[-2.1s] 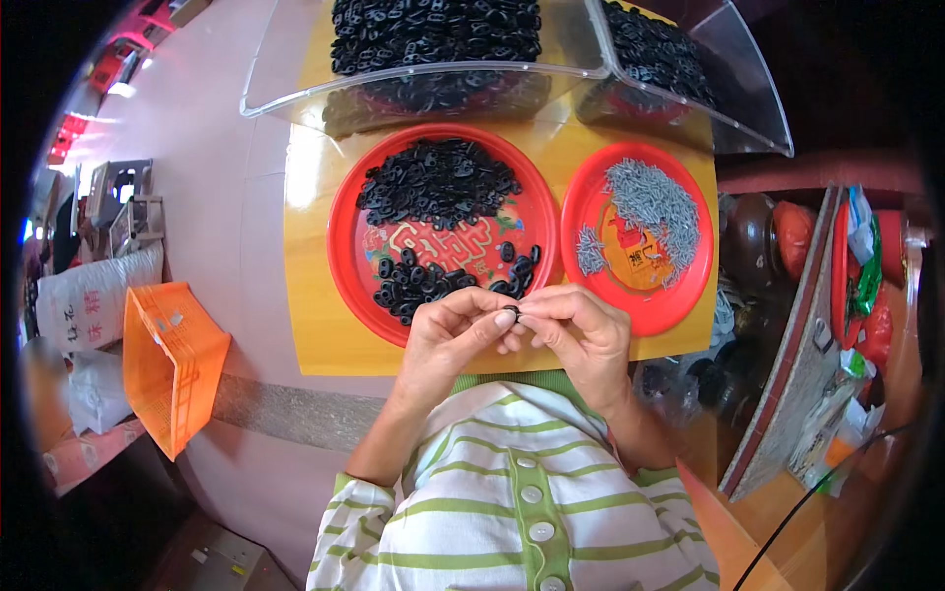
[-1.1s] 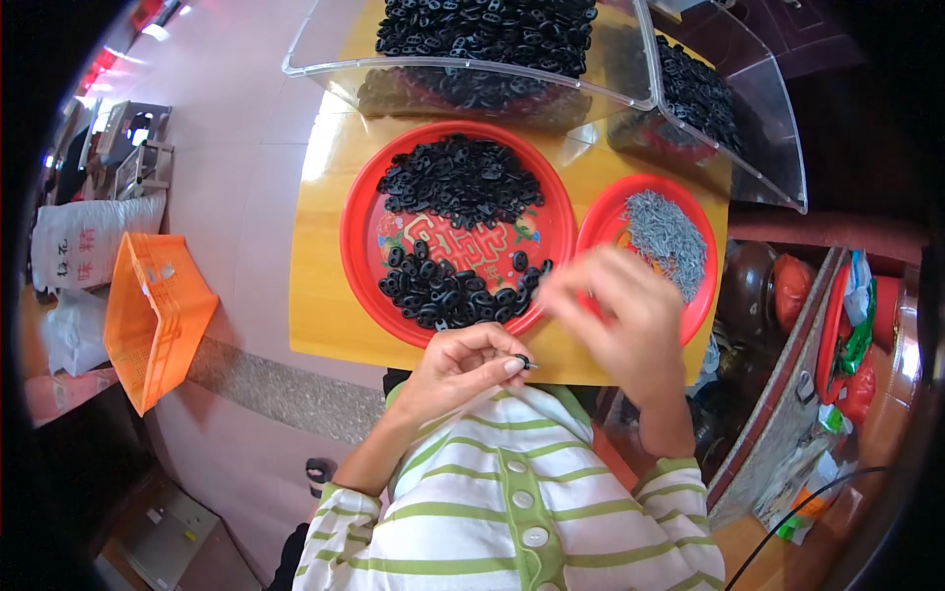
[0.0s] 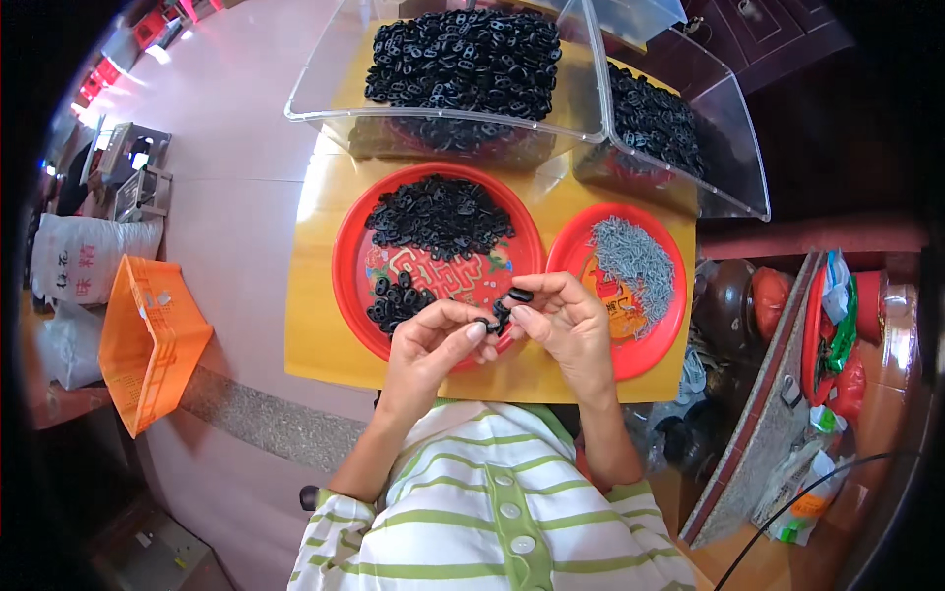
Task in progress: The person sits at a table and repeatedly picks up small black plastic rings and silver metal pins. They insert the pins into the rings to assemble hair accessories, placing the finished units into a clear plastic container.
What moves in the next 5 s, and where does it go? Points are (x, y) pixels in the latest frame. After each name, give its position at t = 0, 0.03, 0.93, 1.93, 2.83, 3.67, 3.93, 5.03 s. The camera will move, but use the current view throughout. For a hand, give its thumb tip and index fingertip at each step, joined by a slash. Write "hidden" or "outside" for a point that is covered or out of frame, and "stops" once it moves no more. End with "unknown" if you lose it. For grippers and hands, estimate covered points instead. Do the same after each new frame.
black plastic buckle insert: (481, 324) (482, 321) (485, 284) (492, 290) (498, 321) hidden hidden hidden
black plastic oval ring: (520, 294) (521, 293) (508, 273) (499, 287) (498, 321) hidden hidden hidden
black plastic buckle insert: hidden hidden hidden hidden hidden hidden (449, 256) (501, 314)
left hand: (476, 328)/(487, 318) (477, 326)/(488, 316) (480, 289)/(485, 280) (481, 292)/(493, 288) (483, 339)/(485, 303) (453, 280)/(450, 260) (444, 267)/(440, 251) (492, 322)/(492, 307)
right hand: (526, 306)/(519, 286) (528, 306)/(521, 285) (523, 277)/(516, 265) (503, 305)/(510, 280) (503, 342)/(509, 307) (648, 196)/(654, 182) (706, 158)/(713, 147) (604, 317)/(604, 308)

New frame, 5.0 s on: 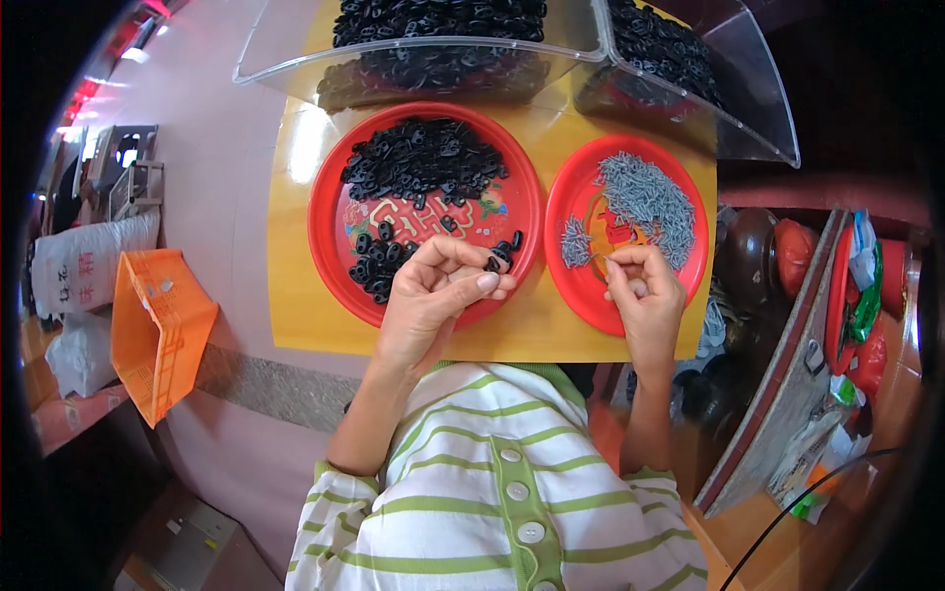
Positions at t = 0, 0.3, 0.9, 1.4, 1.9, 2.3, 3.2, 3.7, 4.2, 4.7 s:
black plastic buckle insert: (492, 266) (482, 254) (483, 263) (481, 261) (481, 260) (483, 261) (471, 302) (471, 286) (472, 261) (471, 260)
silver metal pin: (604, 257) (561, 258) (494, 260) (492, 260) (490, 261) (490, 264) (483, 306) hidden hidden hidden
left hand: (481, 276)/(481, 259) (480, 265)/(482, 250) (470, 268)/(480, 256) (470, 267)/(480, 254) (471, 266)/(479, 255) (474, 266)/(483, 258) (471, 307)/(475, 299) (466, 290)/(468, 282) (469, 265)/(469, 261) (470, 268)/(469, 259)
right hand: (615, 266)/(615, 256) (570, 273)/(570, 257) (511, 261)/(505, 249) (510, 260)/(503, 249) (506, 261)/(500, 249) (503, 263)/(496, 254) (515, 265)/(518, 245) (510, 272)/(507, 252) (517, 258)/(515, 237) (509, 259)/(508, 237)

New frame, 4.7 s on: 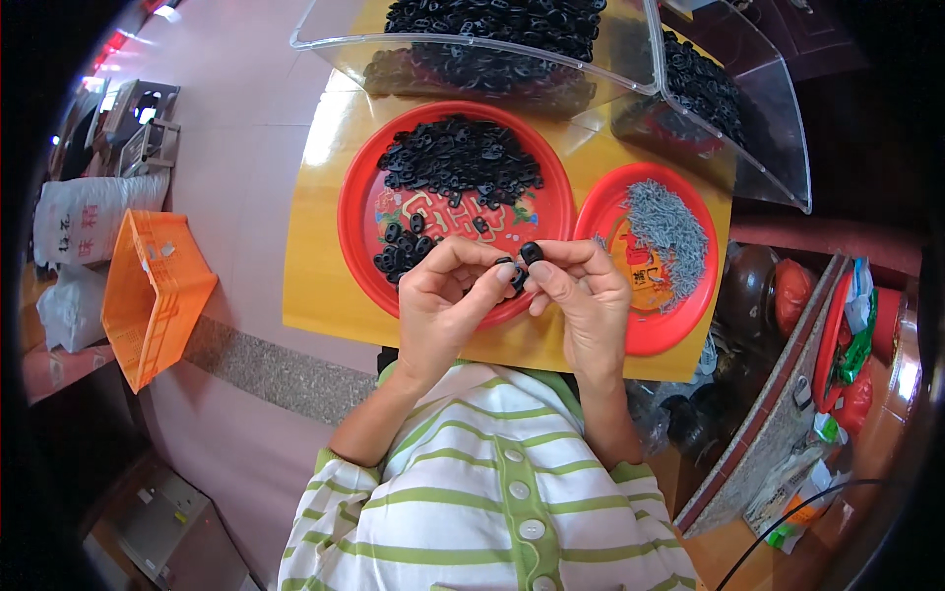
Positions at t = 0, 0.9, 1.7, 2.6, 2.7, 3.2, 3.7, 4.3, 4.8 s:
black plastic buckle insert: (505, 263) (509, 255) (528, 270) hidden hidden hidden hidden hidden hidden
black plastic oval ring: (532, 254) (516, 252) (528, 270) (705, 135) hidden hidden hidden hidden hidden
black plastic buckle insert: (480, 225) (480, 225) (480, 225) (480, 225) (482, 223) (478, 224) (504, 261) (536, 308) (537, 290)
left hand: (504, 270)/(503, 262) (499, 266)/(505, 255) (508, 278)/(515, 243) (483, 241)/(476, 213) (475, 234)/(466, 214) (475, 233)/(473, 218) (480, 240)/(480, 232) (534, 321)/(537, 301) (539, 301)/(539, 279)
right hand: (541, 266)/(542, 245) (530, 270)/(529, 247) (529, 292)/(542, 258) (691, 153)/(708, 132) (732, 122)/(748, 104) (636, 560)/(654, 556) (633, 267)/(634, 257) (611, 262)/(614, 254) (605, 273)/(612, 269)

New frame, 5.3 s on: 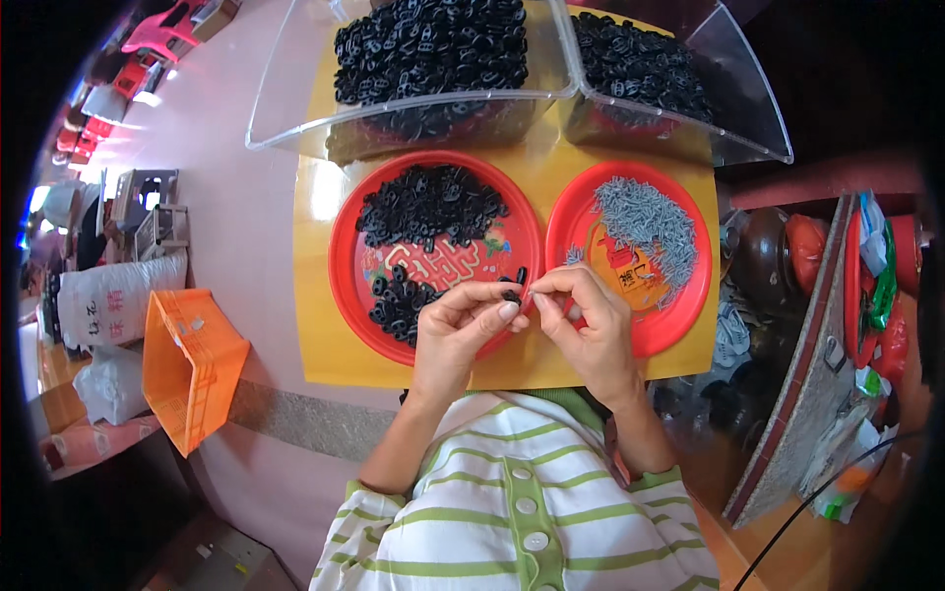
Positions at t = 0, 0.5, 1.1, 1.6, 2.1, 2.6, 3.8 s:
black plastic buckle insert: (511, 297) (501, 296) (499, 301) (502, 296) (490, 304) (431, 336) (482, 302)
silver metal pin: (530, 291) (517, 291) (508, 301) (510, 298) (500, 305) (446, 339) hidden
left hand: (507, 308)/(510, 289) (497, 306)/(504, 294) (489, 305)/(501, 296) (497, 299)/(504, 292) (486, 310)/(495, 301) (434, 339)/(437, 332) (482, 309)/(484, 298)
right hand: (540, 308)/(544, 290) (536, 296)/(536, 284) (525, 301)/(519, 293) (524, 300)/(521, 288) (513, 305)/(510, 297) (514, 268)/(514, 257) (530, 284)/(526, 266)

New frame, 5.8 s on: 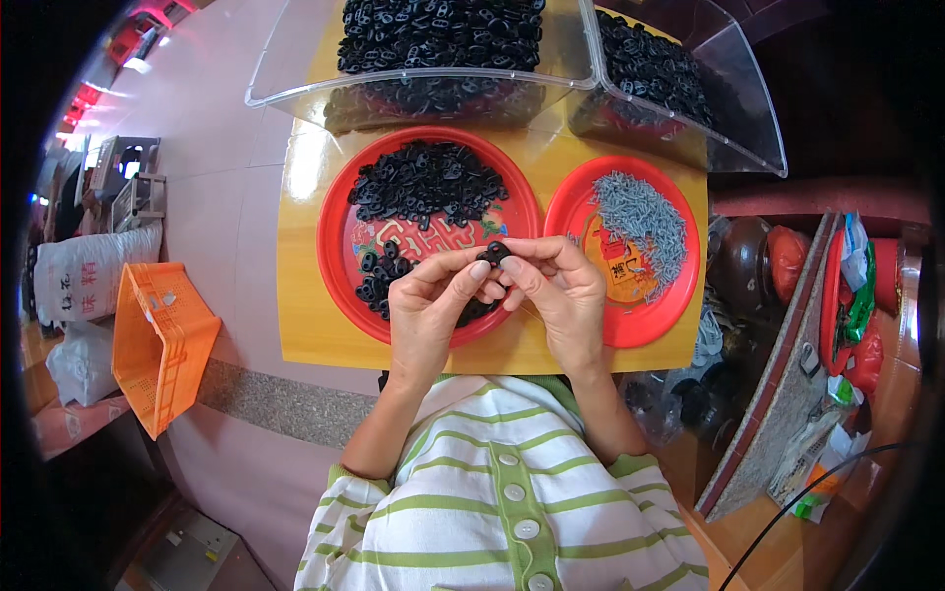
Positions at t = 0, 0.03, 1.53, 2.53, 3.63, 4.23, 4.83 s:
black plastic buckle insert: (489, 257) (489, 257) (508, 295) hidden hidden hidden hidden
black plastic oval ring: (498, 253) (498, 253) (509, 295) hidden hidden hidden hidden
left hand: (478, 267)/(486, 252) (478, 267)/(486, 252) (499, 307)/(496, 293) (506, 272)/(513, 249) (427, 243)/(421, 230) (449, 249)/(442, 240) (559, 286)/(567, 273)
right hand: (515, 265)/(510, 246) (514, 266)/(510, 246) (510, 313)/(511, 294) (624, 236)/(626, 226) (586, 260)/(592, 255) (592, 264)/(594, 258) (601, 275)/(604, 260)

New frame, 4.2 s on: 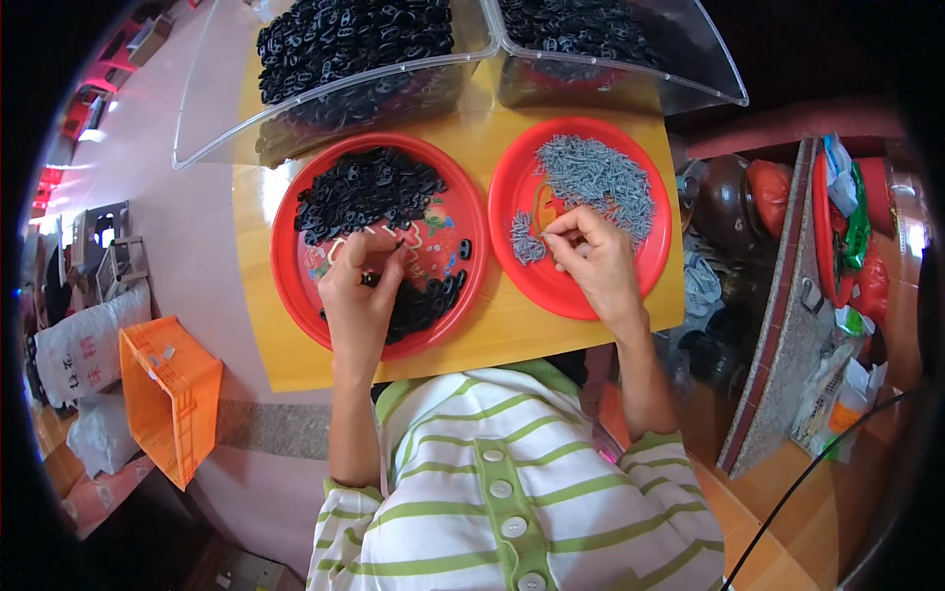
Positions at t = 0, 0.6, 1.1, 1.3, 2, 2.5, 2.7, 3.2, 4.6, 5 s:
black plastic buckle insert: (402, 245) hidden hidden hidden hidden (474, 282) (459, 275) (420, 273) (412, 282) (424, 272)
silver metal pin: (539, 236) (545, 247) (547, 257) (555, 259) (523, 284) (506, 272) (489, 281) (467, 264) (419, 282) (435, 270)
left hand: (398, 254)/(388, 247) (512, 270)/(519, 255) (533, 265)/(533, 254) (518, 259)/(518, 254) (510, 278)/(515, 284) (469, 285)/(474, 247) (452, 278)/(455, 256) (415, 274)/(418, 260) (404, 287)/(415, 277) (417, 277)/(427, 270)
right hand: (551, 237)/(552, 231) (557, 248)/(559, 233) (558, 262)/(562, 251) (567, 263)/(571, 255) (536, 289)/(538, 269) (521, 274)/(521, 263) (505, 286)/(506, 275) (485, 275)/(483, 262) (432, 279)/(430, 272) (447, 275)/(443, 267)

